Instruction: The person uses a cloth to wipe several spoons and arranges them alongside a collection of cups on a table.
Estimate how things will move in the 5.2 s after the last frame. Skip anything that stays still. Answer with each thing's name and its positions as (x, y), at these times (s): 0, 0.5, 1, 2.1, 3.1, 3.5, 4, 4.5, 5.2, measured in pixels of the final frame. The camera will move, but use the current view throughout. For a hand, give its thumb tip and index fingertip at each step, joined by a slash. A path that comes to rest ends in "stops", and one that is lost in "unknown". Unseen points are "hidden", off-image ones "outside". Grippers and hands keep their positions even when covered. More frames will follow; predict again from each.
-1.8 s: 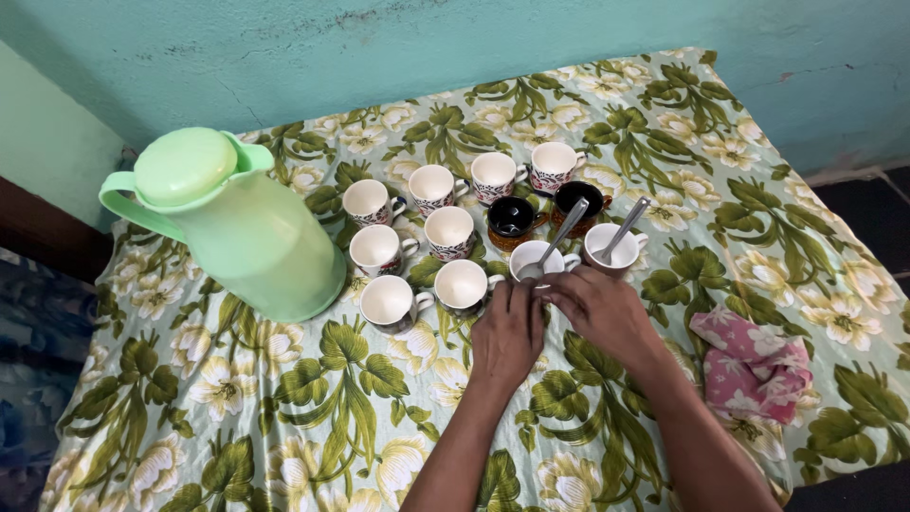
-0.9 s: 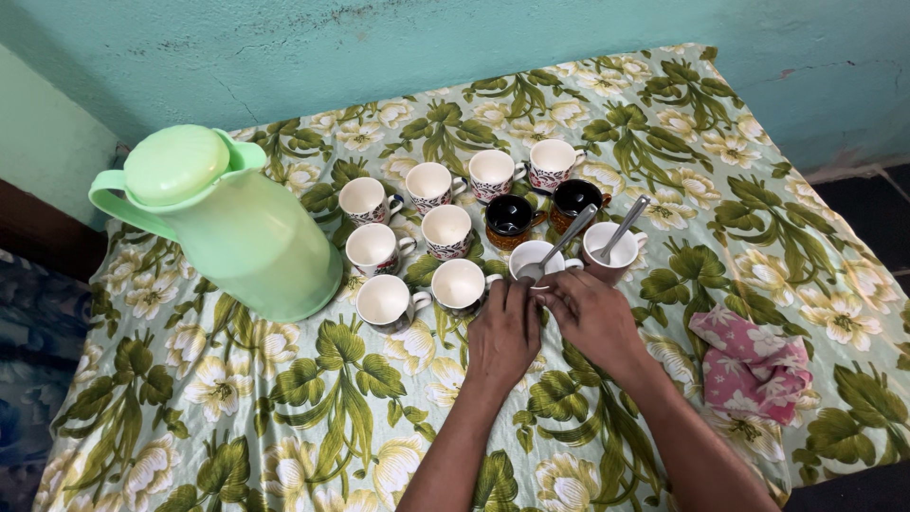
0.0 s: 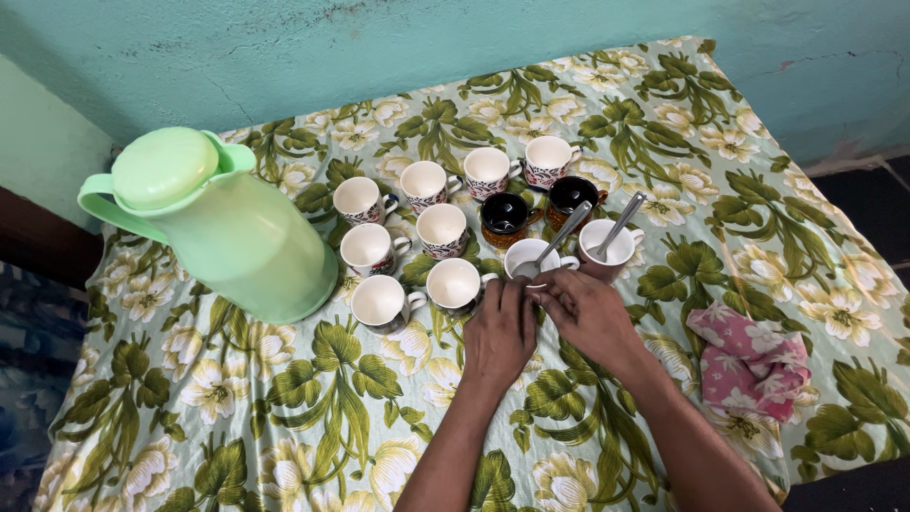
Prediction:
pink floral cloth: (749, 361) (749, 361) (749, 361) (749, 361) (749, 361) (749, 361) (721, 378) (632, 338) (617, 291)
steel spoon: (556, 242) (556, 242) (556, 242) (556, 242) (556, 242) (556, 242) (556, 242) (572, 221) (571, 283)
left hand: (528, 301)/(522, 279) (529, 303)/(524, 277) (530, 305)/(524, 277) (422, 279)/(415, 265) (474, 301)/(442, 258) (476, 301)/(439, 260) (502, 300)/(478, 270) (579, 236)/(554, 236) (572, 332)/(581, 297)
right hand: (537, 296)/(538, 281) (542, 298)/(538, 277) (540, 298)/(538, 265) (515, 314)/(508, 291) (486, 339)/(485, 300) (486, 341)/(484, 303) (673, 345)/(680, 296) (632, 333)/(617, 298) (643, 271)/(633, 252)

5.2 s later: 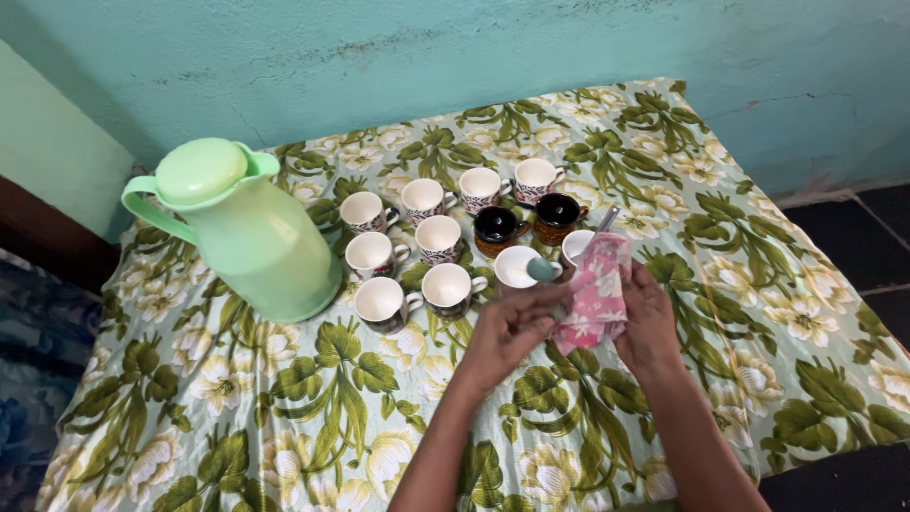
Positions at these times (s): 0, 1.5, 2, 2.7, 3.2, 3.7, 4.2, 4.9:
pink floral cloth: (596, 292) (536, 283) (530, 307) (549, 265) (555, 263) (558, 257) (529, 281) (575, 247)
steel spoon: (552, 279) (531, 250) (537, 241) (522, 287) (519, 282) (512, 282) (509, 279) (505, 275)
left hand: (552, 322)/(561, 292) (517, 297)/(519, 289) (494, 292)/(504, 283) (517, 297)/(520, 295) (507, 299)/(510, 297) (503, 294)/(507, 290) (506, 295)/(505, 296) (491, 300)/(498, 281)
right hand: (618, 273)/(609, 257) (529, 255)/(522, 261) (524, 273)/(517, 279) (559, 263)/(558, 239) (556, 265)/(556, 241) (541, 274)/(555, 228) (523, 292)/(523, 275) (560, 253)/(563, 233)

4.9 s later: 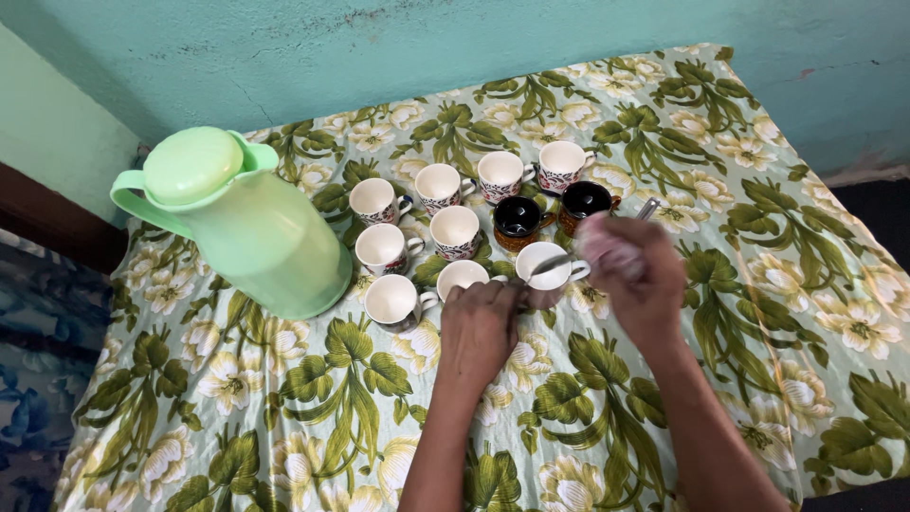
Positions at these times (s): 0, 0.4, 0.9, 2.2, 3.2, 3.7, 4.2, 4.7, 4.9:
pink floral cloth: (611, 252) (592, 283) (615, 266) (584, 278) (595, 280) (617, 257) (561, 285) (570, 286) (573, 282)
steel spoon: (529, 277) (545, 292) (553, 286) (573, 262) (553, 286) (542, 286) stops
left hand: (512, 305)/(521, 284) (524, 312)/(531, 296) (527, 302)/(528, 299) (541, 314)/(545, 303) (546, 305)/(551, 307) (538, 305)/(539, 298) (540, 305)/(538, 297) stops
right hand: (592, 255)/(596, 232) (590, 290)/(573, 271) (600, 260)/(598, 248) (569, 275)/(567, 263) (597, 251)/(579, 249) (605, 253)/(607, 231) (545, 288)/(548, 264) (553, 281)/(557, 262) (559, 281)/(557, 263)

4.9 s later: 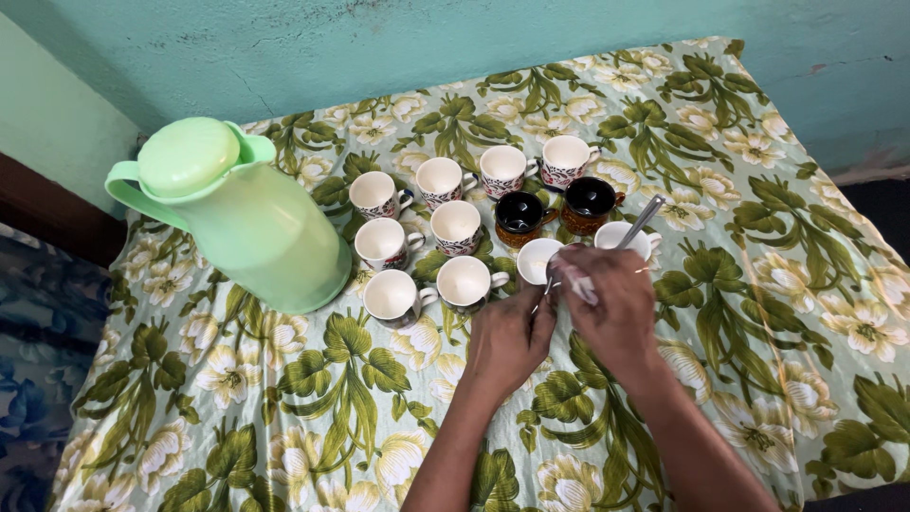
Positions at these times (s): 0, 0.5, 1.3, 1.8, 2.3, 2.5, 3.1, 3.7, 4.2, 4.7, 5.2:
pink floral cloth: (577, 280) (578, 282) (586, 277) (570, 284) (584, 276) (569, 284) (619, 268) (617, 264) (588, 285) (581, 283) (581, 281)
steel spoon: (547, 289) (548, 288) (546, 285) (543, 286) (547, 284) (543, 286) (525, 271) (543, 283) (549, 294) (546, 295) (542, 278)
left hand: (548, 304)/(545, 301) (545, 303)/(541, 301) (544, 301)/(541, 299) (540, 302)/(537, 297) (544, 302)/(541, 300) (541, 299)/(538, 297) (523, 285)/(518, 297) (537, 301)/(537, 296) (543, 309)/(538, 310) (542, 309)/(531, 307) (535, 295)/(542, 295)
right hand: (562, 278)/(561, 260) (561, 275)/(563, 265) (566, 267)/(566, 258) (556, 278)/(556, 266) (567, 270)/(568, 257) (553, 282)/(553, 266) (603, 250)/(611, 239) (606, 250)/(610, 236) (580, 278)/(569, 262) (576, 283)/(562, 267) (589, 255)/(581, 242)

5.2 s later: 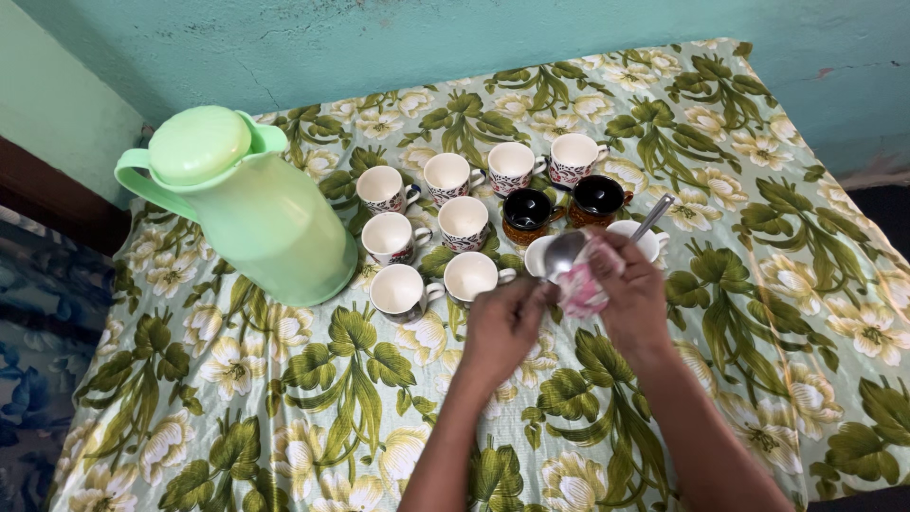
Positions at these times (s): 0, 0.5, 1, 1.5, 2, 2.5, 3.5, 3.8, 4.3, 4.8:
pink floral cloth: (587, 280) (597, 283) (629, 260) (571, 281) (571, 280) (576, 275) (600, 257) (576, 280) (586, 294) (584, 283)
steel spoon: (549, 276) (559, 285) (547, 283) (545, 286) (547, 289) (545, 288) (545, 283) (548, 291) (555, 302) (551, 292)
left hand: (541, 293)/(548, 293) (554, 301)/(558, 296) (546, 296)/(545, 290) (545, 297)/(543, 290) (546, 301)/(542, 298) (545, 299)/(539, 296) (541, 296)/(531, 302) (547, 299)/(535, 295) (553, 314)/(537, 320) (545, 307)/(536, 309)
right hand: (596, 254)/(587, 241) (590, 259)/(590, 251) (621, 240)/(628, 236) (556, 280)/(560, 261) (557, 275)/(560, 257) (563, 270)/(563, 252) (587, 262)/(585, 243) (576, 280)/(560, 266) (581, 295)/(563, 285) (574, 281)/(567, 263)

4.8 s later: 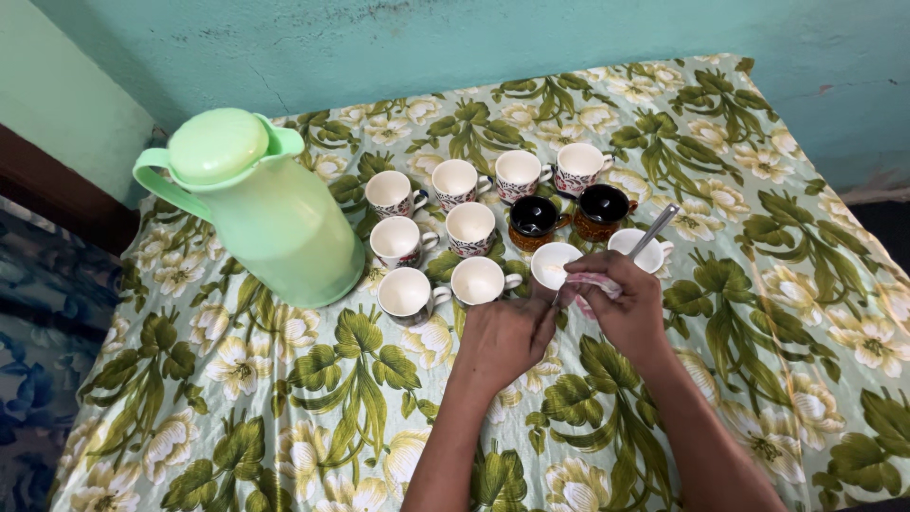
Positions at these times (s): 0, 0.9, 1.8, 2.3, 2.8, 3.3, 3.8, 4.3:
pink floral cloth: (590, 289) (585, 286) (562, 276) (598, 268) (592, 286) (566, 305) (534, 334) (549, 328)
steel spoon: (557, 297) (559, 297) (548, 281) (542, 272) (566, 317) (562, 274) (504, 291) (522, 295)
left hand: (552, 312)/(542, 314) (554, 313)/(553, 311) (532, 301)/(538, 290) (536, 290)/(544, 285) (558, 330)/(566, 328) (522, 303)/(531, 291) (473, 265)/(476, 263) (498, 273)/(500, 267)
right hand: (579, 287)/(573, 268) (574, 274)/(578, 255) (567, 289)/(564, 258) (606, 250)/(607, 232) (599, 261)/(587, 261) (560, 286)/(550, 291) (528, 329)/(521, 314) (534, 322)/(531, 310)

